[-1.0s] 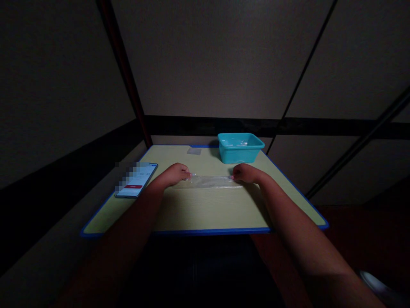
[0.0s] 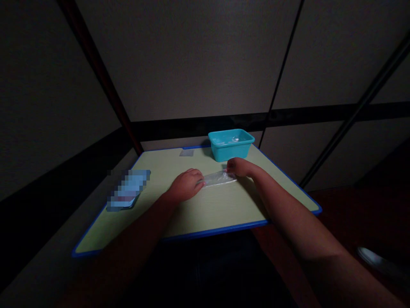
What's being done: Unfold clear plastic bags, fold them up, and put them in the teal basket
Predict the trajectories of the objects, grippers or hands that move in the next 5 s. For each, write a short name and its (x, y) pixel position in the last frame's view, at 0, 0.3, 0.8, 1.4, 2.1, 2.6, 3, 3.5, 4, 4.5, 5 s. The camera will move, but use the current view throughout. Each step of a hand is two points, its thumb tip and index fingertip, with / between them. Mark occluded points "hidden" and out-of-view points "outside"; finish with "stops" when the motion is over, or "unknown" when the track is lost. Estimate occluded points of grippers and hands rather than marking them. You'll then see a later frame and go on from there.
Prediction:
clear plastic bag: (211, 180) (207, 181) (205, 182) (203, 182) (206, 180) (206, 179) (202, 179) (192, 183) (178, 183) (183, 182) (188, 181)
left hand: (205, 183)/(205, 182) (192, 177)/(190, 176) (189, 173)/(183, 180) (186, 173)/(183, 171) (200, 185)/(203, 181) (200, 178)/(201, 182) (182, 157)/(196, 173) (175, 156)/(191, 170) unknown
right hand: (225, 170)/(228, 171) (227, 172)/(232, 176) (226, 172)/(228, 173) (223, 168)/(227, 168) (221, 167)/(224, 166) (220, 164)/(221, 158) (215, 160)/(217, 156) (186, 164)/(185, 161) (180, 180)/(177, 173) (194, 192)/(187, 173) (195, 188)/(193, 167)

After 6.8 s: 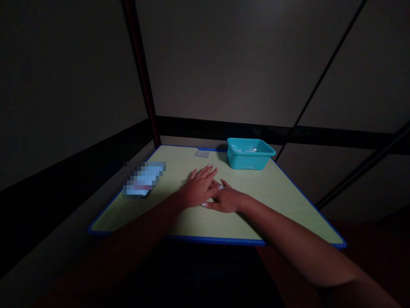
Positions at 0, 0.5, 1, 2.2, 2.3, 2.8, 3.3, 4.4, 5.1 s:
clear plastic bag: hidden (195, 183) (194, 186) (193, 185) (195, 185) (203, 186) stops
left hand: (217, 184)/(217, 169) (214, 182)/(209, 167) (232, 184)/(221, 173) (217, 188)/(210, 178) (213, 191)/(207, 179) (206, 188)/(199, 175) (207, 186)/(204, 176) (200, 183)/(198, 172) (207, 190)/(204, 178)
right hand: (203, 208)/(198, 190) (204, 212)/(199, 187) (207, 213)/(200, 182) unknown

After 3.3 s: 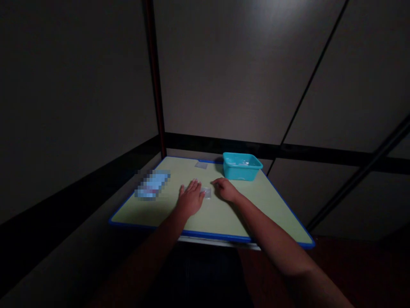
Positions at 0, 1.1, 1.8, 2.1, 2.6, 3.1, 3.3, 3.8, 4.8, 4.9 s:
left hand: (203, 192)/(201, 184) (197, 190)/(196, 180) (203, 196)/(201, 186) (203, 196)/(200, 186) (207, 198)/(200, 186) (209, 198)/(200, 183) (213, 201)/(206, 188) stops
right hand: (217, 186)/(211, 184) (207, 186)/(211, 185) (207, 187)/(209, 184) (209, 186)/(209, 183) (208, 190)/(208, 186) (212, 189)/(210, 184) (211, 189)/(210, 185) (208, 195)/(208, 191) (209, 190)/(210, 186) (209, 188)/(209, 183)

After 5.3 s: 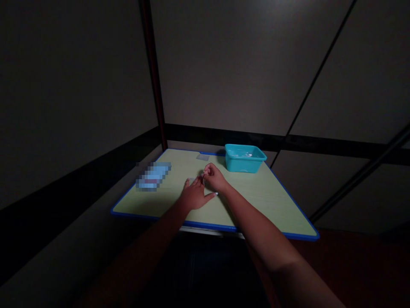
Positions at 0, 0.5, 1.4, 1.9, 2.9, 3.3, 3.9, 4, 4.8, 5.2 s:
left hand: (216, 193)/(206, 177) (214, 192)/(205, 174) (199, 173)/(201, 174) (197, 179)/(197, 171) (193, 182)/(191, 173) (199, 197)/(200, 186) (192, 191)/(190, 179) (192, 191)/(190, 179) (192, 191)/(193, 178) (197, 193)/(201, 184)
right hand: (204, 175)/(206, 171) (202, 174)/(206, 171) (199, 178)/(200, 174) (203, 179)/(205, 175) (204, 182)/(202, 178) (204, 183)/(201, 179) (205, 182)/(203, 179) (205, 182)/(203, 179) (203, 178)/(202, 178) (203, 179)/(199, 180)

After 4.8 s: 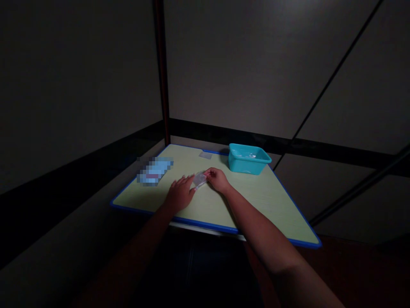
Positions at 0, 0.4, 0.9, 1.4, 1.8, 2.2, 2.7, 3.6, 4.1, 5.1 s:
left hand: (193, 189)/(194, 176) (198, 192)/(202, 182) (200, 193)/(203, 186) (188, 182)/(189, 173) (183, 176)/(184, 170) (185, 177)/(184, 170) (181, 175)/(180, 169) (178, 173)/(180, 170) stops
right hand: (205, 176)/(204, 176) (204, 178)/(201, 178) (202, 178)/(197, 171) (193, 189)/(191, 177) (182, 177)/(183, 167) (182, 178)/(182, 169) unknown

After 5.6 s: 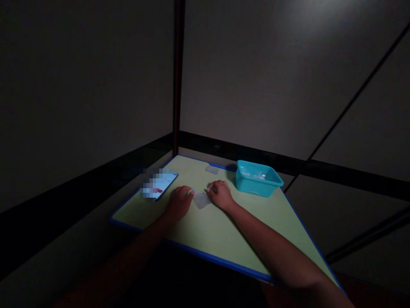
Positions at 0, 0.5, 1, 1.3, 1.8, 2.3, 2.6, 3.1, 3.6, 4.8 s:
clear plastic bag: (202, 199) (201, 200) (203, 195) (211, 192) (214, 192) (217, 197) (239, 170) (255, 172) (246, 172) (247, 170)
left hand: (192, 190)/(192, 190) (204, 179)/(202, 186) (210, 180)/(209, 184) (215, 189)/(214, 191) (214, 191)/(213, 193) (219, 193)/(217, 196) (221, 184)/(219, 191) (220, 185)/(218, 193) (207, 184)/(202, 174) (208, 186)/(208, 176)
right hand: (208, 190)/(209, 188) (211, 225)/(205, 212) (212, 211)/(204, 202) (225, 189)/(215, 190) (223, 189)/(222, 187) (221, 192)/(224, 194) (245, 169)/(247, 170) (252, 163)/(252, 165) (247, 166)/(248, 167) (251, 165)/(250, 166)

